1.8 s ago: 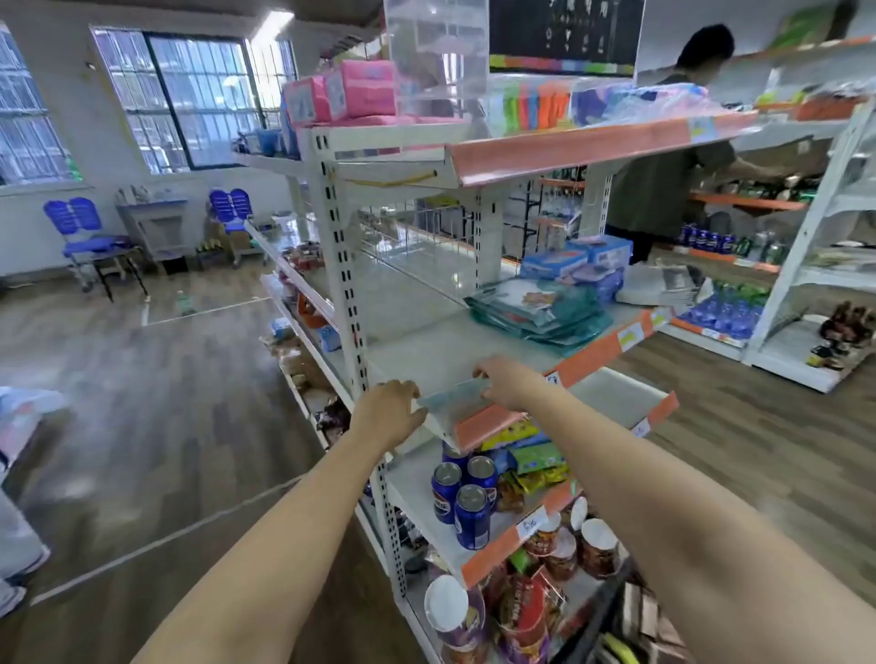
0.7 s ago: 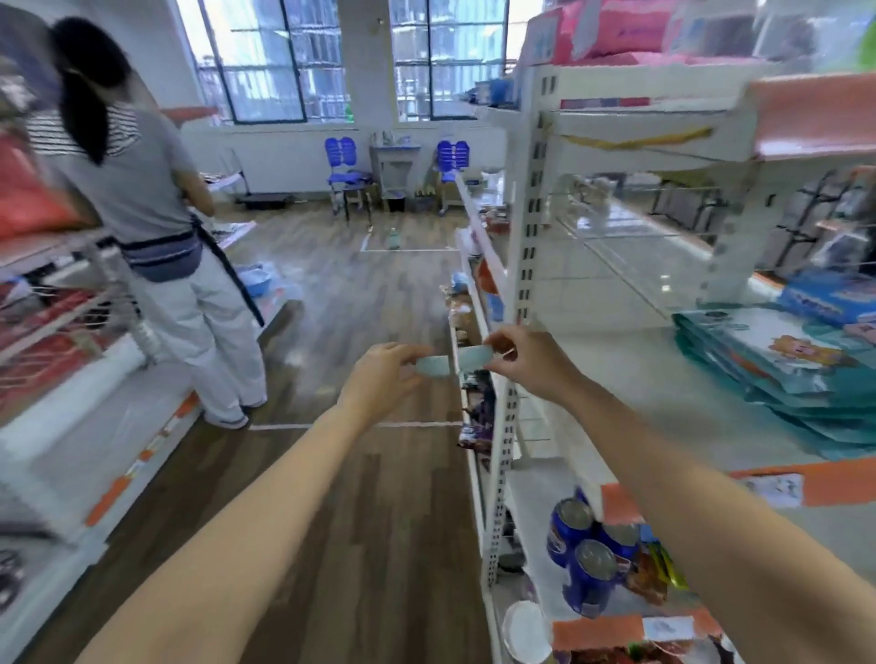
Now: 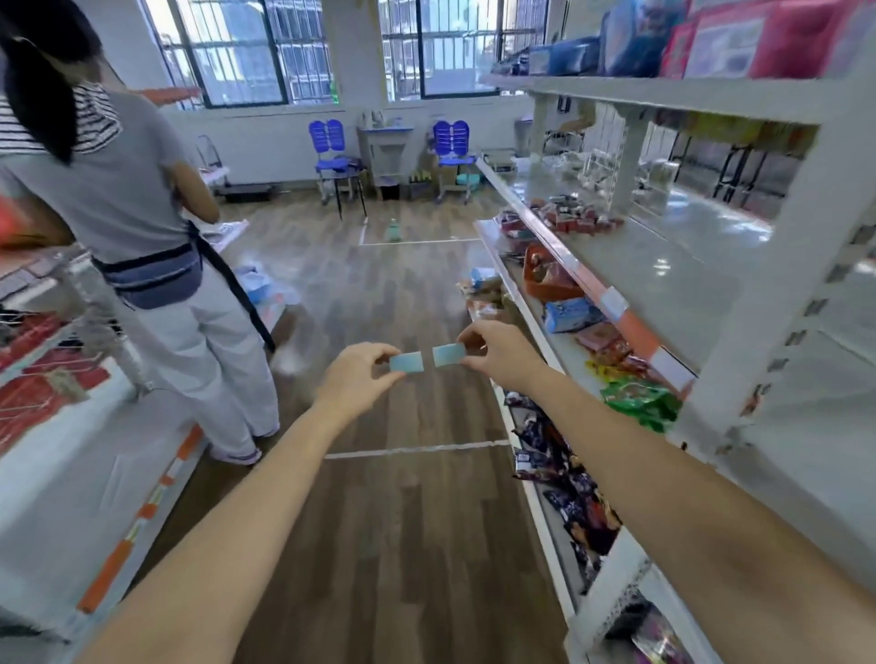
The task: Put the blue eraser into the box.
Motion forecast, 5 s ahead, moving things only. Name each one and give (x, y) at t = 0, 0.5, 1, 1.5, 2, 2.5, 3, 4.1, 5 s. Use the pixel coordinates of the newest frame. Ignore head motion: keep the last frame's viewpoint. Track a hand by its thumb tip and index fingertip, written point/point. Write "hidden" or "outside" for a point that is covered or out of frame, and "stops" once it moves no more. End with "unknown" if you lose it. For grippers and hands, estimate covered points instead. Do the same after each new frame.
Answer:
light blue eraser: (407, 363) (382, 272) (382, 220) (397, 196) (419, 172) (433, 154) (464, 147) (494, 146) (492, 149)
light blue eraser: (449, 353) (418, 269) (407, 227) (419, 203) (437, 179) (447, 160) (479, 150) (495, 149) (489, 160)
left hand: (404, 371)/(400, 352) (380, 276)/(379, 267) (380, 222)/(380, 216) (396, 198)/(397, 193) (418, 174)/(418, 170) (431, 156)/(432, 153) (462, 150)/(465, 147) (492, 150)/(499, 146) (490, 152)/(496, 149)
right hand: (458, 358)/(460, 344) (424, 270)/(425, 261) (408, 225)/(410, 220) (420, 202)/(423, 197) (438, 178)/(441, 174) (447, 159)/(450, 156) (477, 150)/(481, 148) (492, 147)/(497, 146) (487, 156)/(492, 157)

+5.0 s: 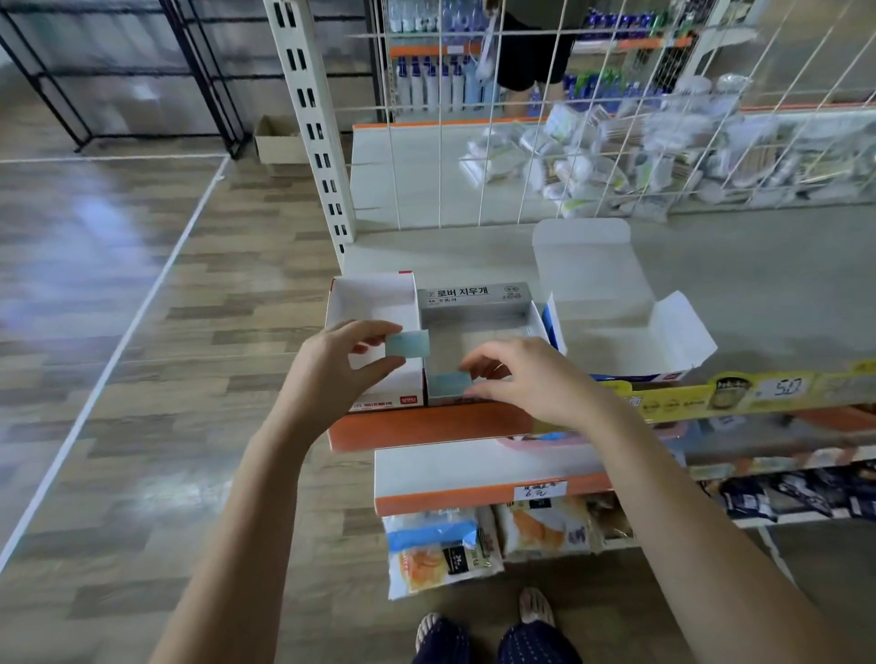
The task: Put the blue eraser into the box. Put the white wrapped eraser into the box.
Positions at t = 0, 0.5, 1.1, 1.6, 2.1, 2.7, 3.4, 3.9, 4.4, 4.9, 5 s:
light blue eraser: (407, 344) (406, 339) (424, 337) (450, 347) (449, 365) (451, 370) stops
left hand: (398, 361)/(399, 327) (397, 355)/(398, 322) (416, 348)/(419, 320) (452, 349)/(455, 324) (464, 357)/(459, 340) (454, 357)/(450, 350) (611, 255)/(607, 237) outside outside outside outside
right hand: (461, 385)/(453, 363) (462, 382)/(456, 366) (464, 375)/(452, 373) (489, 350)/(481, 338) (482, 357)/(473, 350) (490, 358)/(475, 353) (647, 255)/(635, 230) outside outside outside outside

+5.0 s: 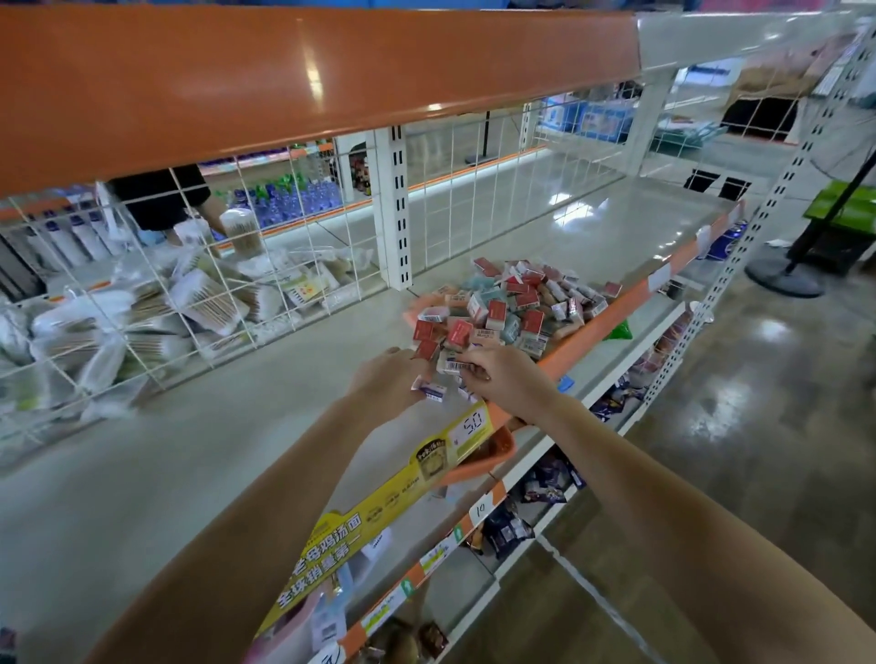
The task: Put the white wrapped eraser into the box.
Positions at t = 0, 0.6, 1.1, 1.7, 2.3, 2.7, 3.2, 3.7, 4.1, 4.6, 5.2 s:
white eraser with blue label: (430, 389) (210, 435) outside outside hidden hidden hidden hidden outside outside outside
red and white wrapped eraser: (453, 364) (263, 415) outside outside outside outside outside outside outside stops
left hand: (427, 391)/(430, 377) (203, 439)/(204, 424) outside outside unknown
right hand: (464, 367)/(463, 364) (278, 407)/(269, 413) outside outside outside outside outside outside outside outside outside

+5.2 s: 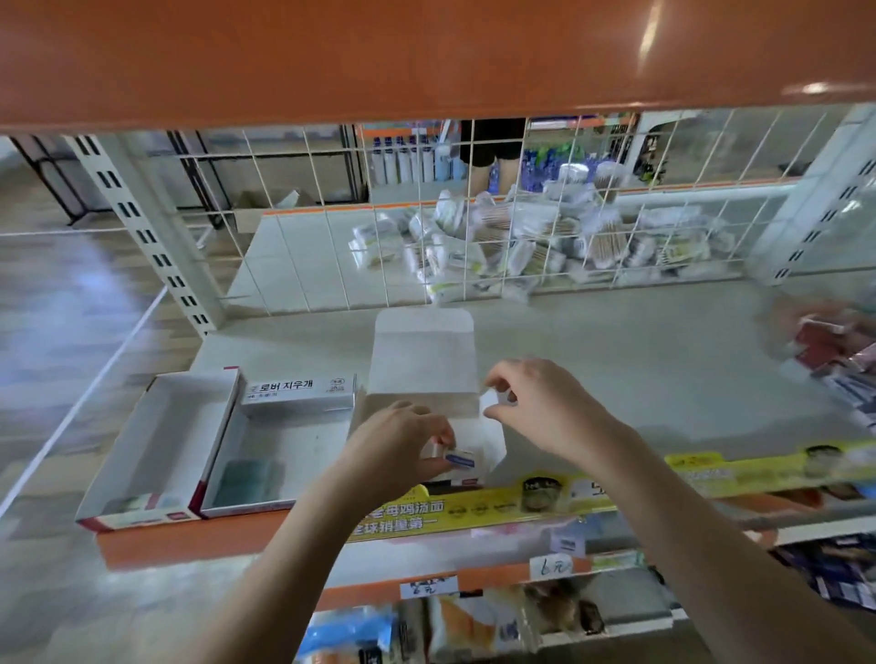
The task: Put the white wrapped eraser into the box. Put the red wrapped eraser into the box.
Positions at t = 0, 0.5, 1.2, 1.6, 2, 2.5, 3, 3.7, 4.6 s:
white eraser with blue label: (458, 460) (465, 465) (472, 474) (473, 479) (465, 472) stops
red and white wrapped eraser: hidden hidden hidden hidden hidden hidden (818, 356) (787, 343) (395, 334)
pink eraser: hidden hidden hidden hidden hidden hidden hidden (859, 347) (442, 337)
left hand: (459, 451)/(457, 432) (461, 466)/(462, 454) (464, 467)/(466, 464) (464, 468)/(468, 471) (476, 438)/(479, 435) (738, 377)/(740, 355) (832, 369)/(795, 336) (771, 344)/(778, 333) (367, 322)/(383, 342)
right hand: (483, 403)/(483, 378) (490, 410)/(497, 398) (501, 417)/(495, 406) (494, 417)/(491, 404) (498, 395)/(501, 397) (735, 386)/(730, 351) outside (841, 357)/(839, 329) (441, 332)/(429, 335)

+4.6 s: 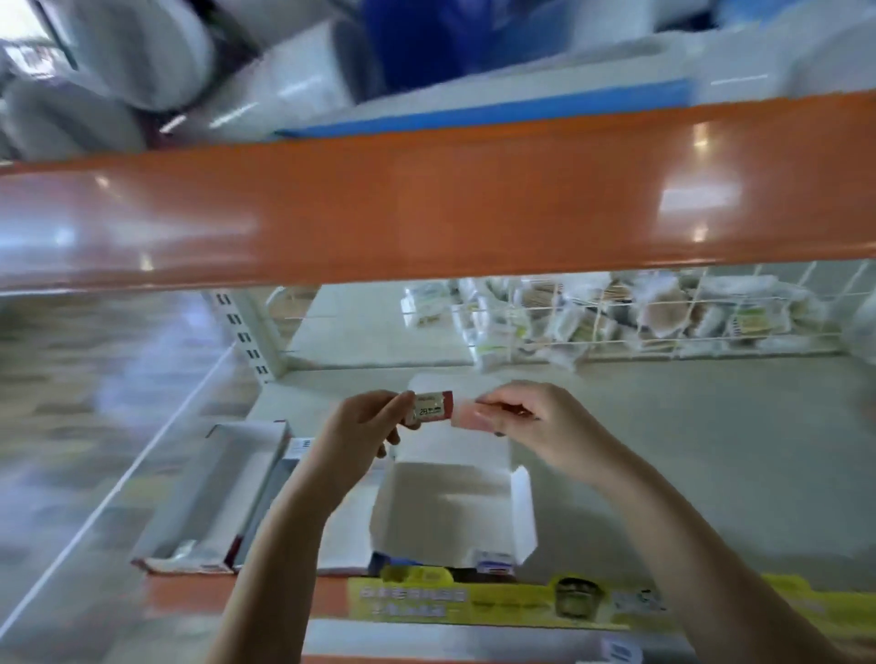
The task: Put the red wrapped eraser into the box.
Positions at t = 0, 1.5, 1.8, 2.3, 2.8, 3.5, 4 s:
red and white wrapped eraser: (430, 407) (255, 481) (238, 482) (197, 499) (216, 528) (223, 545) (219, 550)
pink eraser: (475, 416) (314, 549) stops
left hand: (405, 392)/(418, 414) (245, 464)/(258, 471) (234, 462)/(241, 469) (199, 488)/(202, 495) (221, 507)/(234, 511) (231, 528)/(242, 528) (233, 531)/(247, 523)
right hand: (476, 409)/(464, 410) (312, 537)/(310, 535) (314, 535)/(312, 536) (260, 501)/(249, 494) (252, 501)/(246, 501) stops

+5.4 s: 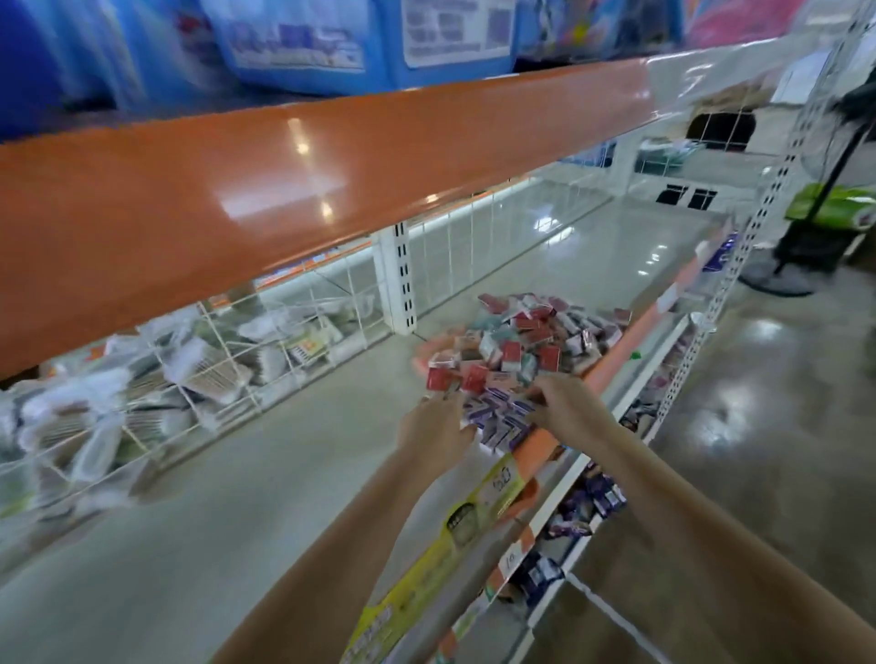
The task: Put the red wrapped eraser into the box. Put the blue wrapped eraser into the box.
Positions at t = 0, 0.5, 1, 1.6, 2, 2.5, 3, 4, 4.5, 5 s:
white eraser with blue label: hidden (470, 415) (390, 425) outside outside outside outside outside outside outside
white eraser with blue label: (521, 405) (525, 405) (440, 410) outside outside outside outside outside outside outside
left hand: (472, 421)/(462, 399) (468, 420)/(467, 406) (379, 437)/(385, 418) outside outside outside outside outside outside outside
right hand: (525, 416)/(531, 403) (525, 405)/(522, 385) (442, 414)/(433, 396) outside outside outside outside outside outside outside

